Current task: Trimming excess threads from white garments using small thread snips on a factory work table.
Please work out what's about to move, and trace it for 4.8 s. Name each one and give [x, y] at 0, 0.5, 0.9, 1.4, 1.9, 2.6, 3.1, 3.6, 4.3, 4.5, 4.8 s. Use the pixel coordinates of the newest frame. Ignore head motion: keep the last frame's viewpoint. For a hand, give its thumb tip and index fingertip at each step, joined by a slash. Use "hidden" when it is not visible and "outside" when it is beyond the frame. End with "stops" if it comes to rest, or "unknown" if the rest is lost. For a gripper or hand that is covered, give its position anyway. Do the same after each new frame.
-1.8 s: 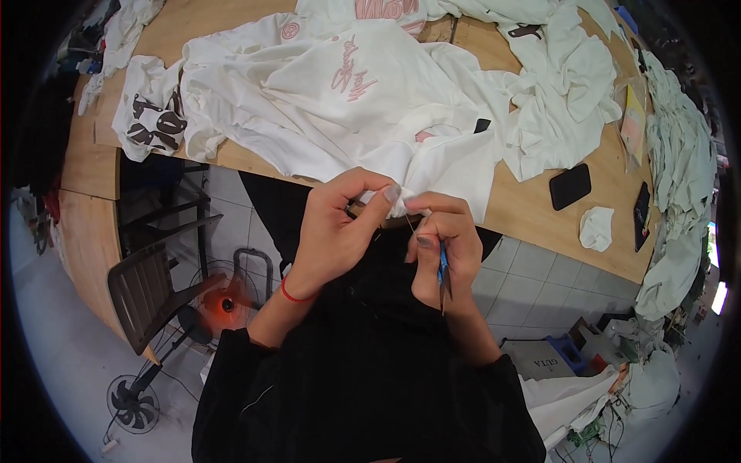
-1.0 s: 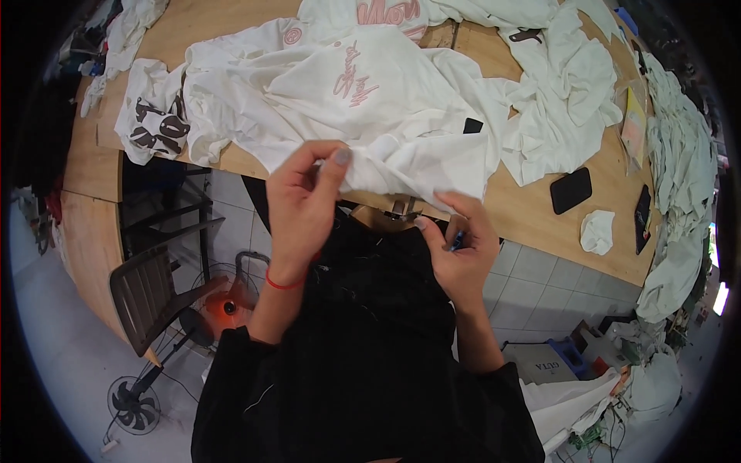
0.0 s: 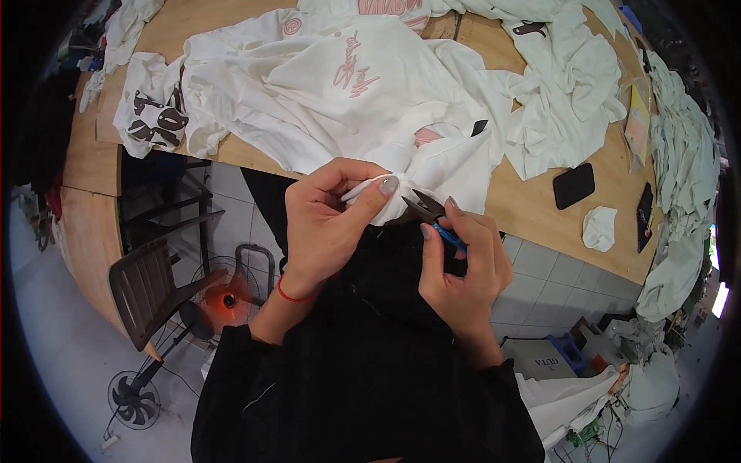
blue-handled thread snips: [438, 221] [435, 221] [433, 219] [428, 217] [432, 221] [418, 263] [415, 259] [428, 267] [438, 252] [421, 249] [440, 255]
left hand: [387, 184]/[386, 176] [388, 187]/[385, 178] [388, 189]/[385, 180] [389, 193]/[387, 186] [388, 188]/[384, 183] [390, 190]/[388, 186] [391, 189]/[388, 184] [396, 192]/[395, 188] [377, 170]/[376, 165] [381, 174]/[379, 168] [393, 183]/[391, 179]
right hand: [432, 225]/[449, 204] [434, 230]/[447, 211] [435, 225]/[447, 213] [424, 226]/[437, 206] [418, 231]/[434, 212] [415, 216]/[425, 216] [410, 213]/[423, 204] [414, 220]/[416, 224] [415, 211]/[427, 191] [411, 212]/[415, 202] [412, 218]/[414, 221]

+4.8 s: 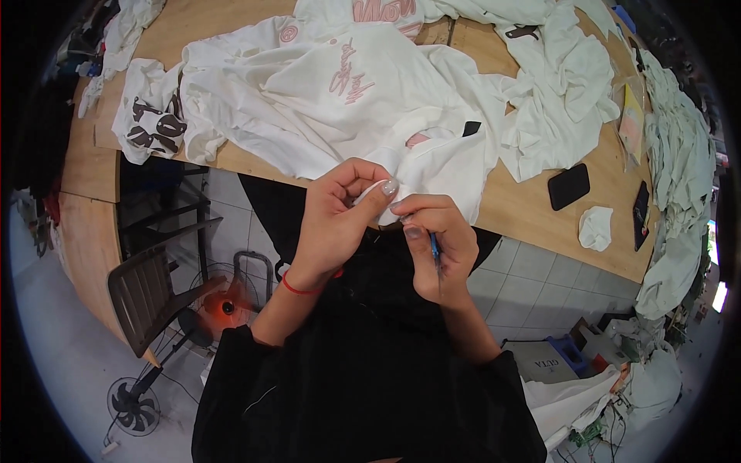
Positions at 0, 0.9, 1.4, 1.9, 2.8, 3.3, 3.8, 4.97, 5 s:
blue-handled thread snips: [437, 257] [435, 248] [422, 289] [428, 228] [434, 228] [404, 258] [418, 267] [450, 245] [443, 245]
left hand: [389, 187]/[387, 183] [325, 181]/[323, 185] [375, 221]/[378, 197] [373, 219]/[375, 183] unknown
right hand: [409, 221]/[410, 223] [419, 211]/[418, 198] [403, 247]/[399, 238] [408, 238]/[435, 212] [411, 235]/[435, 214] [417, 222]/[417, 212] [411, 221]/[415, 215] [420, 215]/[428, 207] [416, 213]/[424, 206]

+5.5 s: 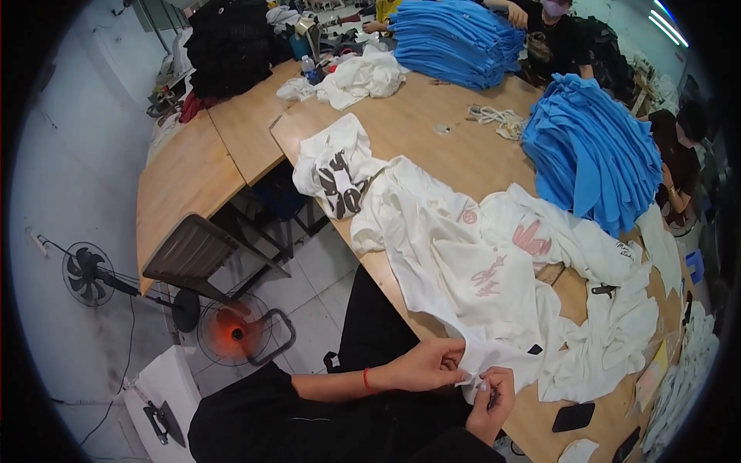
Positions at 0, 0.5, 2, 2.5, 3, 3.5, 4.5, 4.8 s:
blue-handled thread snips: [489, 396] [504, 393] [497, 388] [497, 395] [498, 389] [489, 400] [493, 395] [484, 393]
left hand: [466, 376]/[468, 368] [457, 339]/[461, 319] [463, 379]/[469, 367] [469, 372]/[471, 365] [461, 364]/[465, 355] [457, 374]/[463, 364] [464, 371]/[473, 349] [468, 366]/[468, 342]
right hand: [485, 380]/[484, 387] [504, 384]/[505, 388] [473, 378]/[480, 374] [473, 382]/[489, 377] [478, 371]/[486, 366] [469, 382]/[483, 376] [482, 381]/[491, 374] [472, 387]/[489, 375]

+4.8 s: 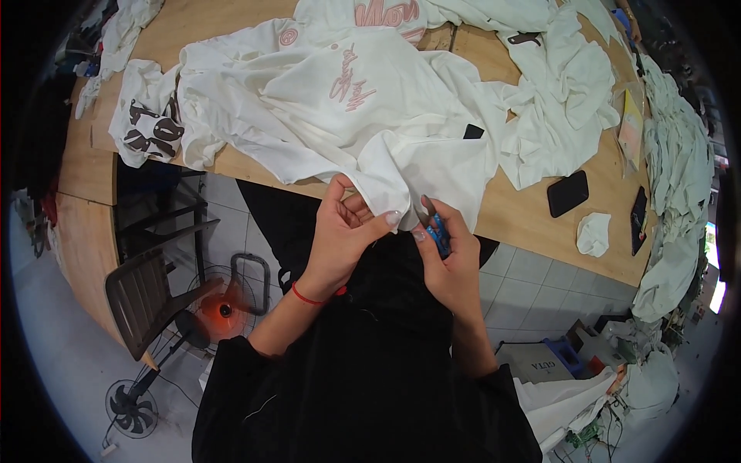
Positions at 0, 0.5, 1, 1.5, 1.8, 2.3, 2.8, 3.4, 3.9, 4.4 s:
blue-handled thread snips: [437, 229] [446, 226] [433, 227] [424, 229] [421, 233] [431, 242] [444, 224] [424, 229] [422, 231] [403, 256]
left hand: [391, 212]/[375, 180] [390, 218]/[373, 181] [381, 214]/[363, 173] [374, 211]/[358, 170] [375, 216]/[358, 172] [376, 218]/[356, 176] [383, 231]/[362, 193] [387, 223]/[370, 185] [388, 219]/[371, 185] [376, 222]/[358, 193]
right hand: [417, 231]/[430, 203] [417, 221]/[418, 207] [413, 237]/[420, 208] [415, 237]/[430, 217] [412, 240]/[427, 219] [404, 229]/[407, 209] [412, 217]/[410, 217] [405, 215]/[410, 216] [408, 216]/[410, 216] [403, 251]/[399, 228]

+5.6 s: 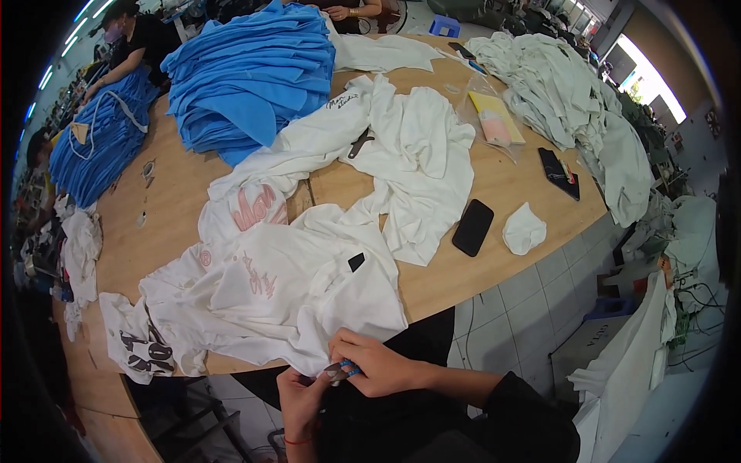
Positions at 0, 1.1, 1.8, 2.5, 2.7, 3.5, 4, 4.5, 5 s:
blue-handled thread snips: [344, 369] [388, 311] [349, 354] [348, 355] [346, 354] [350, 349] stops
left hand: [332, 371]/[330, 365] [305, 354]/[303, 333] [307, 369]/[313, 356] [311, 370]/[314, 354] [314, 371]/[315, 356] [317, 369]/[320, 355] [313, 369]/[317, 355] [314, 370]/[317, 356] [318, 374]/[320, 358]
right hand: [349, 368]/[340, 363] [375, 324]/[375, 293] [351, 360]/[343, 340] [350, 360]/[342, 341] [350, 359]/[343, 340] [349, 355]/[344, 338] [356, 357]/[348, 338] stops

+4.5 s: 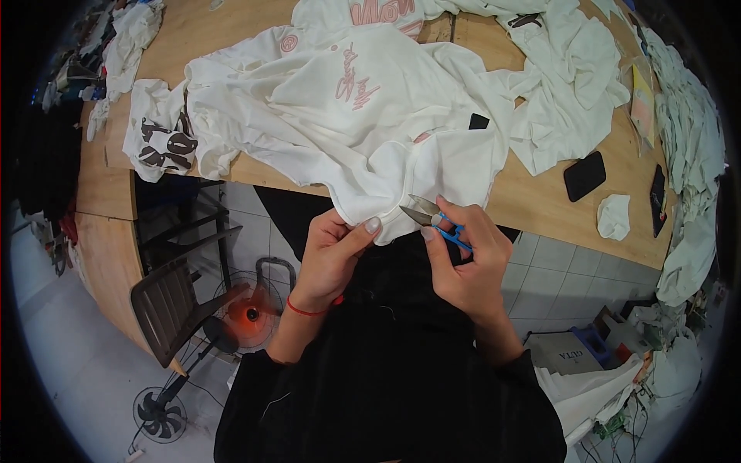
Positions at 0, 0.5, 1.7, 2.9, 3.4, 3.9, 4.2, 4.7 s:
left hand: [374, 222]/[384, 205] [376, 228]/[386, 209] [381, 225]/[390, 203] [392, 229]/[389, 203] [389, 227]/[384, 198] [390, 228]/[387, 203] stops
right hand: [432, 230]/[441, 203] [432, 230]/[440, 203] [433, 231]/[439, 206] [429, 237]/[438, 211] [431, 239]/[438, 213] [430, 238]/[440, 211] [430, 236]/[438, 210] [427, 238]/[421, 217]

